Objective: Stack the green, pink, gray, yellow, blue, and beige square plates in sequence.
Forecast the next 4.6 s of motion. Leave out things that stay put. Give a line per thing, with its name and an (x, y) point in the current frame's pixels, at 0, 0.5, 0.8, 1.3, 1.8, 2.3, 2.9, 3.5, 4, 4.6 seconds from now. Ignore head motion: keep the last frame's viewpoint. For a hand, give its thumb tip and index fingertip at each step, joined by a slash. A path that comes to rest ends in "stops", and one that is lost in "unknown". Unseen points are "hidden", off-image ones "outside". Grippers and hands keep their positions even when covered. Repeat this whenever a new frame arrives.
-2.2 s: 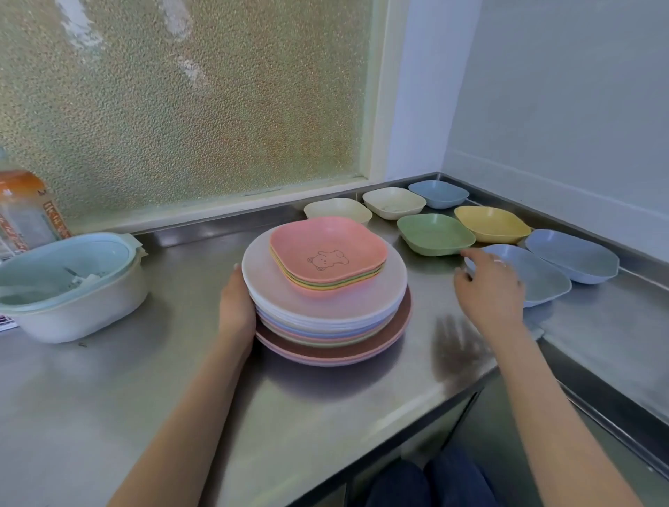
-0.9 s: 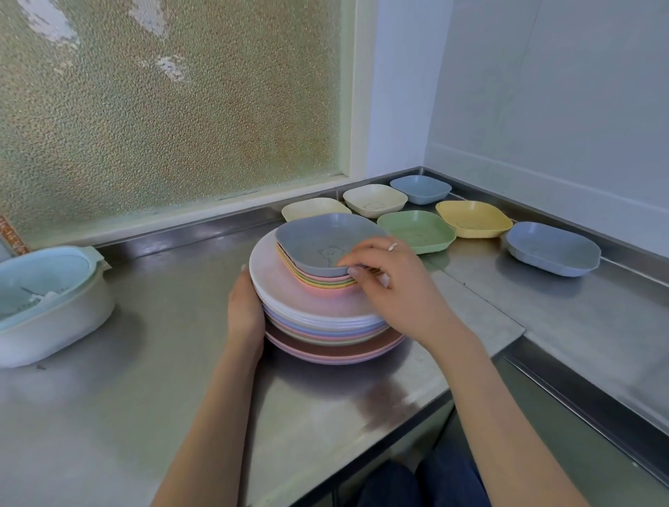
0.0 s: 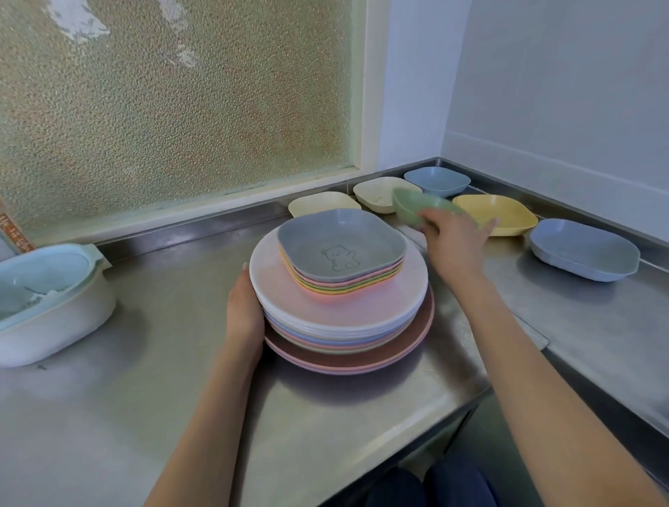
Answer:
green square plate: (423, 208) (341, 239) (339, 240) (340, 242) (340, 242) (340, 242) hidden hidden hidden hidden
yellow square plate: (497, 214) (497, 214) (497, 214) (497, 214) (440, 216) (328, 226) (342, 239) (343, 240) (349, 240) (349, 240)
gray square plate: (583, 250) (583, 250) (583, 250) (583, 250) (583, 250) (583, 250) (583, 250) (583, 250) (583, 250) (500, 208)
left hand: (254, 263)/(277, 270) (250, 264)/(269, 259) (251, 264)/(272, 262) (252, 265)/(276, 267) (253, 266)/(273, 264) (254, 266)/(279, 270) (253, 265)/(274, 267) (253, 266)/(277, 269) (257, 266)/(278, 270) (281, 263)/(305, 259)
right hand: (433, 222)/(418, 223) (348, 265)/(328, 266) (331, 269)/(321, 273) (452, 236)/(470, 208) (453, 228)/(434, 226) (388, 242)/(369, 239) (365, 257)/(357, 272) (368, 252)/(365, 268) (518, 243)/(529, 221) (492, 228)/(471, 211)

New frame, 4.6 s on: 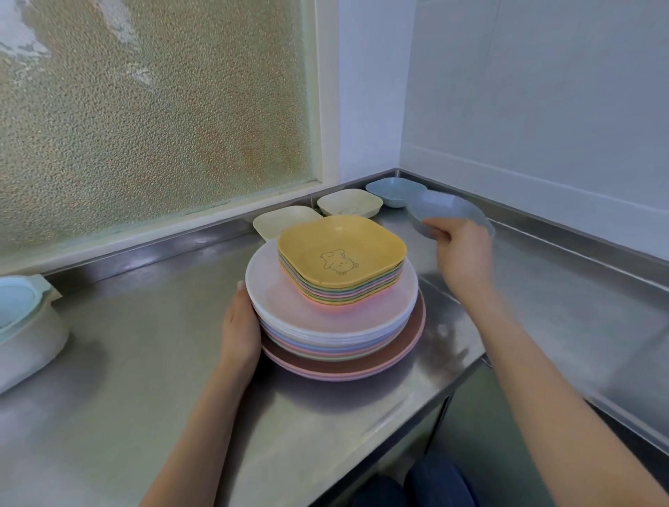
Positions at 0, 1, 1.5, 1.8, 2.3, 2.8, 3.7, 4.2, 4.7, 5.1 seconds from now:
gray square plate: (447, 214) (335, 245) (344, 249) (344, 249) (344, 249) (344, 249) hidden hidden hidden hidden
beige square plate: (349, 203) (349, 203) (349, 203) (349, 203) (343, 203) (344, 165) (343, 244) stops
blue square plate: (395, 190) (395, 190) (395, 190) (395, 190) (395, 190) (395, 190) (395, 190) (395, 190) (373, 205) (354, 162)
beige square plate: (285, 221) (285, 221) (285, 221) (285, 221) (285, 221) (285, 221) (285, 221) (285, 221) (276, 229) (266, 236)
left hand: (244, 280)/(269, 275) (242, 280)/(270, 276) (240, 283)/(268, 293) (241, 285)/(259, 307) (239, 284)/(260, 304) (240, 284)/(261, 305) (242, 243)/(242, 225) unknown
right hand: (443, 233)/(424, 218) (339, 276)/(322, 275) (385, 193)/(373, 189) (355, 218)/(348, 208) (357, 204)/(354, 203) (356, 189)/(348, 180) (401, 184)/(387, 191) (388, 208)/(386, 197) (383, 218)/(375, 221) (387, 183)/(378, 175)

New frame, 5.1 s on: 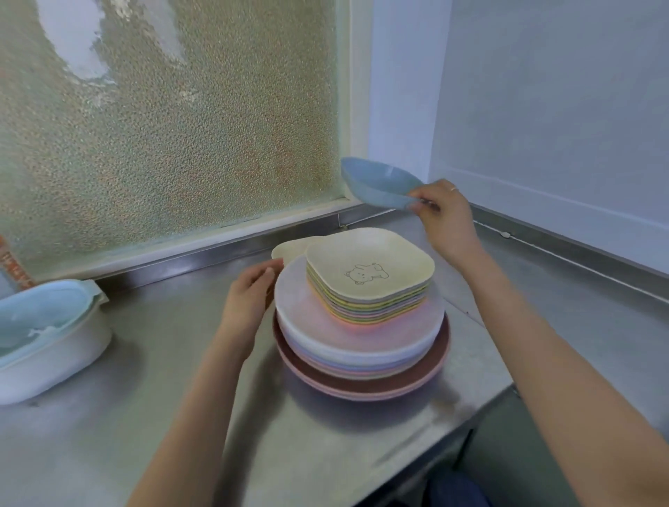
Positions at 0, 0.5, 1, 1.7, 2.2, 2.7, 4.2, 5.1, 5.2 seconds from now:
blue square plate: (383, 183) (368, 263) (360, 265) (372, 278) stops
beige square plate: (296, 249) (296, 249) (296, 249) (299, 251) (271, 220) (343, 207) (367, 253) (374, 256) (374, 256)
left hand: (272, 274)/(285, 264) (286, 279)/(287, 261) (286, 282)/(292, 264) (291, 289)/(296, 279) (264, 254)/(260, 255) (316, 247)/(306, 248) (307, 227)/(332, 221) (300, 235)/(318, 241) (279, 248)/(289, 238)
right hand: (415, 204)/(406, 196) (419, 277)/(408, 276) (401, 281)/(407, 294) (439, 253)/(413, 245) (436, 244)/(406, 239) (439, 225)/(417, 210) (390, 243)/(393, 237) (457, 244)/(437, 231) (458, 264)/(441, 248)

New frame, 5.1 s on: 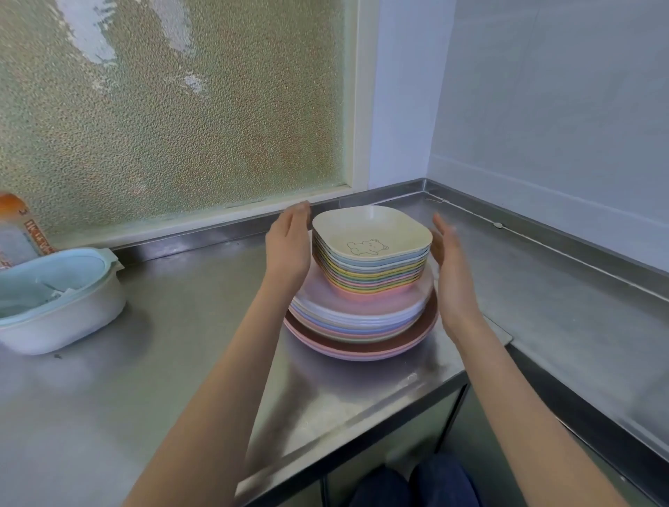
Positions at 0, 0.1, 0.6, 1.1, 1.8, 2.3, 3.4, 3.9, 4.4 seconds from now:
blue square plate: (371, 267) (371, 267) (372, 264) (261, 240) (207, 231) (212, 229) (216, 229) (218, 228) (209, 232)
beige square plate: (371, 233) (371, 233) (373, 232) (262, 216) (208, 207) (210, 206) (213, 207) (213, 206) (205, 206)
stack of pink, yellow and green square plates: (371, 289) (371, 289) (370, 290) (263, 264) (211, 252) (215, 251) (220, 251) (224, 250) (213, 252)
stack of round plates: (362, 319) (362, 319) (359, 319) (255, 292) (207, 277) (210, 274) stops
left hand: (304, 210)/(321, 217) (285, 221)/(294, 213) (285, 267)/(288, 251) (179, 258)/(188, 245) (124, 250)/(135, 238) (134, 238)/(128, 226) (134, 247)/(145, 237) (131, 238)/(131, 228) (158, 211)/(152, 199)
right hand: (446, 223)/(430, 212) (446, 241)/(433, 228) (431, 262)/(415, 255) (314, 238)/(307, 231) (266, 235)/(265, 222) (272, 235)/(273, 223) (265, 226)/(257, 230) (278, 213)/(279, 203) (254, 202)/(250, 203)

